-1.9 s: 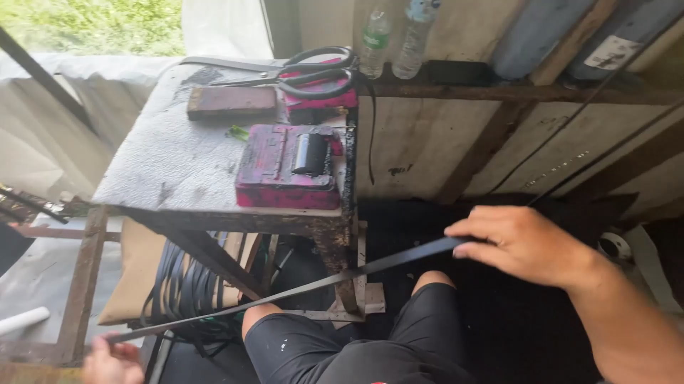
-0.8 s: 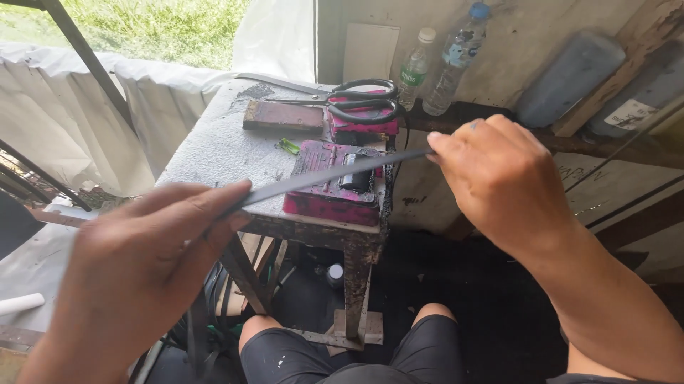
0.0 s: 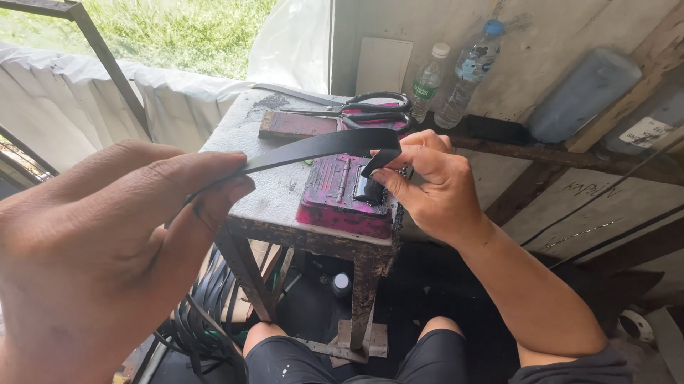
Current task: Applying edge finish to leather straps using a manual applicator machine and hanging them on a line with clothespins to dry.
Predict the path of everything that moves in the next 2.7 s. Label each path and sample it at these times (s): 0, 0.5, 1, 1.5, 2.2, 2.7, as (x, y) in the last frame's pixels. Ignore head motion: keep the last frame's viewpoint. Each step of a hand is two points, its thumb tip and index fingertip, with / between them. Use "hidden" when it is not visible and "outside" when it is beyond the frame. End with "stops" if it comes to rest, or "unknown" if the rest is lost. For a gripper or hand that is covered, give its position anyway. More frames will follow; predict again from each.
long black leather strap: (283, 155) (251, 140) (216, 132) (219, 155) (196, 161) (200, 162)
left hand: (230, 174)/(235, 161) (203, 156)/(202, 144) (141, 134)/(144, 126) (170, 156)/(178, 153) (331, 181)/(337, 166) (345, 175)/(352, 170)
right hand: (377, 176)/(387, 170) (374, 174)/(372, 157) (370, 172)/(349, 158) (356, 168)/(347, 171) (361, 167)/(349, 173) (375, 171)/(360, 173)

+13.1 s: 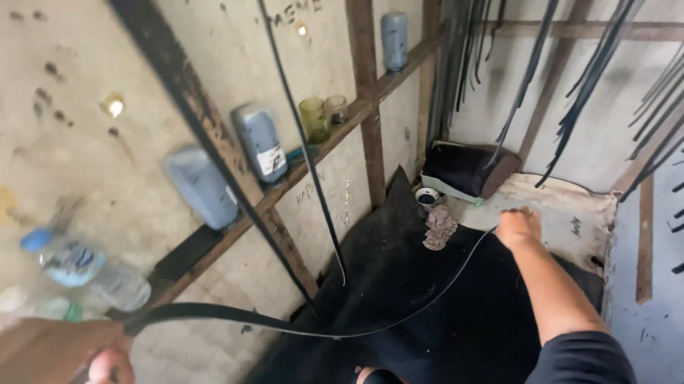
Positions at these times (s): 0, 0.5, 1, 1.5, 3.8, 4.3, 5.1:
long black leather strap: (337, 336) (407, 274) (558, 98) (590, 80) outside outside outside
left hand: (127, 357)/(112, 376) (265, 102)/(262, 125) (481, 25)/(491, 30) (569, 42)/(558, 52) outside outside outside
right hand: (507, 224)/(505, 226) (523, 239)/(514, 244) (581, 103)/(579, 101) (616, 5)/(630, 6) outside outside outside

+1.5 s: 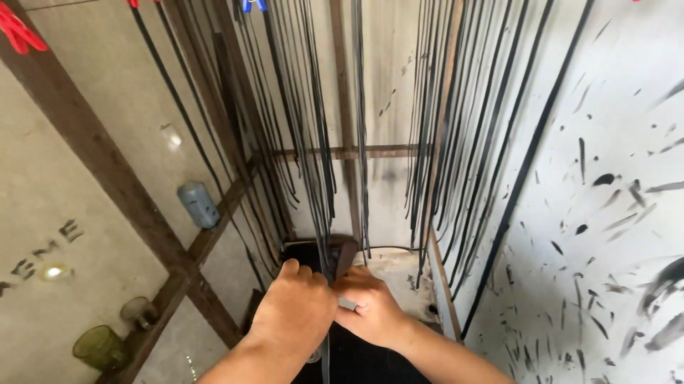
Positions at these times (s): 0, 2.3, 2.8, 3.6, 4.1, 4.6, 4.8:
long black leather strap: (326, 357) (315, 208) (261, 214) (181, 177) (179, 158) stops
red plastic clothespin: (19, 30) (19, 30) (19, 30) outside outside outside (80, 1)
left hand: (310, 303)/(305, 312) (173, 97)/(160, 83) (43, 60)/(58, 11) outside outside outside outside
right hand: (321, 299)/(329, 303) (306, 169)/(309, 165) (247, 167)/(244, 159) (134, 96)/(131, 90) (120, 70)/(115, 61) (116, 59)/(109, 50) (115, 57)/(108, 47)

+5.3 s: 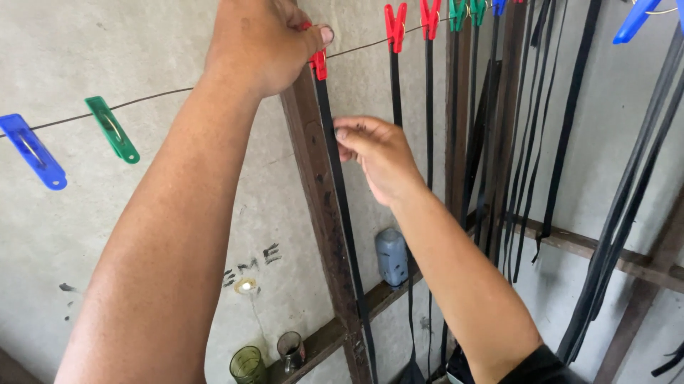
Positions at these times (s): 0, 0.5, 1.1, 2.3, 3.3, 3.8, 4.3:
long black leather strap: (351, 245) (356, 253) (372, 271) (373, 283) hidden hidden hidden
red plastic clothespin: (317, 60) (333, 56) (351, 51) (354, 68) hidden hidden hidden
left hand: (329, 34)/(307, 48) (344, 28)/(323, 54) (361, 21)/(338, 42) (311, 81)/(293, 87) outside outside outside
right hand: (339, 137)/(332, 123) (355, 284)/(362, 258) (381, 327)/(383, 306) (390, 341)/(389, 319) outside unknown

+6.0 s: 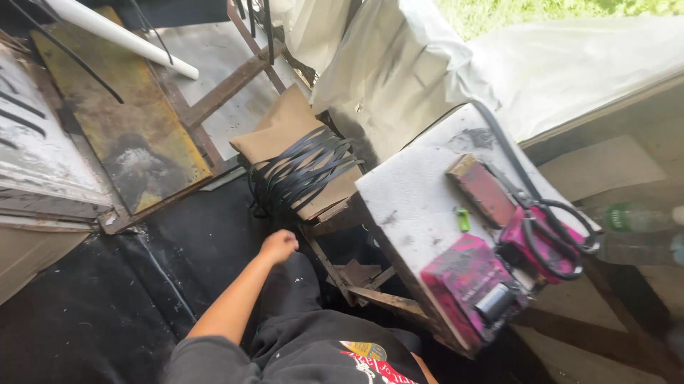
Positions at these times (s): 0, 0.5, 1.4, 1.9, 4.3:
long black leather strap: hidden hidden (309, 171) (307, 226) (310, 321)
left hand: (299, 244)/(296, 238) (311, 186)/(306, 182) (295, 183)/(296, 186) (302, 225)/(312, 222) (237, 228)/(226, 216)

